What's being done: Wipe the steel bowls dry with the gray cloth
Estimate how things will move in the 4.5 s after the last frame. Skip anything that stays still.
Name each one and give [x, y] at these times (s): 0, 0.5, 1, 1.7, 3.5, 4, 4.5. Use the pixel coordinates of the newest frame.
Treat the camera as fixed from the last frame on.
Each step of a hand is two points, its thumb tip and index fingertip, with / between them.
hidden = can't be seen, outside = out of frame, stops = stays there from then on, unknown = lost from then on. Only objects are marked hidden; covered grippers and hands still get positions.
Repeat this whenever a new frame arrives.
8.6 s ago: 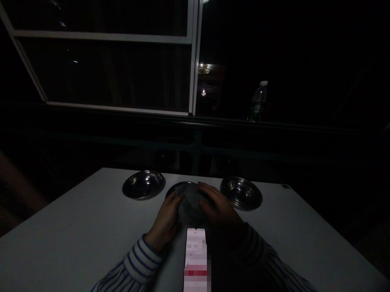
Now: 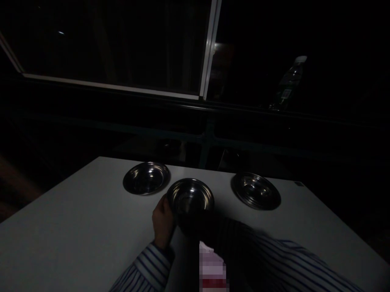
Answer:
gray cloth: [193, 180] [186, 179] [188, 180] [175, 187] hidden [216, 190] [234, 195]
steel bowl: [191, 202] [187, 203] [190, 203] [194, 202] [197, 208] [199, 207] [192, 195]
left hand: [168, 199]/[172, 194] [169, 198]/[171, 193] [172, 198]/[175, 192] [171, 195]/[179, 200] [173, 200]/[174, 196] [177, 203]/[178, 198] [169, 200]/[168, 192]

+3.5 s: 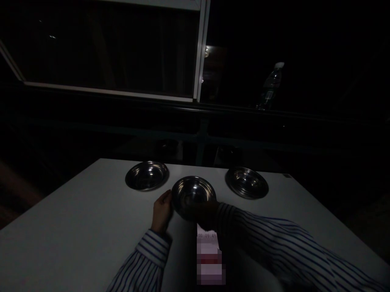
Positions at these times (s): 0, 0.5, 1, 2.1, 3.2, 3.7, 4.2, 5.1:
gray cloth: hidden [211, 182] [226, 186] hidden [243, 228] stops
steel bowl: [193, 196] [195, 195] [189, 184] [208, 192] [211, 180] [227, 177] stops
steel bowl: [247, 182] [247, 182] [247, 182] [247, 182] [247, 182] [247, 182] [244, 182] [229, 165]
left hand: [172, 193]/[173, 190] [176, 195]/[177, 192] [169, 192]/[167, 187] [178, 194]/[176, 187] [188, 184]/[188, 183] [205, 167]/[204, 169] unknown

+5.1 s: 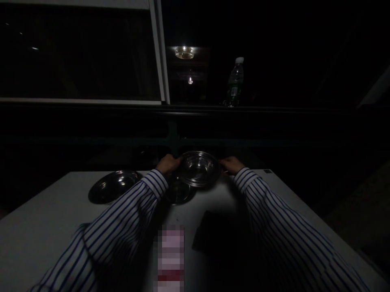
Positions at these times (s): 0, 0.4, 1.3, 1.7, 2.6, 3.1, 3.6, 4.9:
gray cloth: [215, 235] [215, 235] [215, 235] [215, 235] [215, 235] [215, 235] [219, 237] [208, 242]
steel bowl: [199, 169] [178, 178] [178, 186] [179, 187] [225, 181] stops
left hand: [184, 159]/[178, 165] [165, 170]/[159, 177] [166, 178]/[159, 185] [165, 178]/[164, 188] [211, 174]/[211, 181] [203, 221]/[192, 227] [205, 222]/[206, 219] unknown
right hand: [214, 162]/[214, 167] [196, 170]/[197, 174] [194, 179]/[196, 182] [195, 180]/[194, 185] [241, 177]/[239, 182] [217, 211]/[214, 198] [221, 220]/[220, 222] [143, 178]/[142, 181]

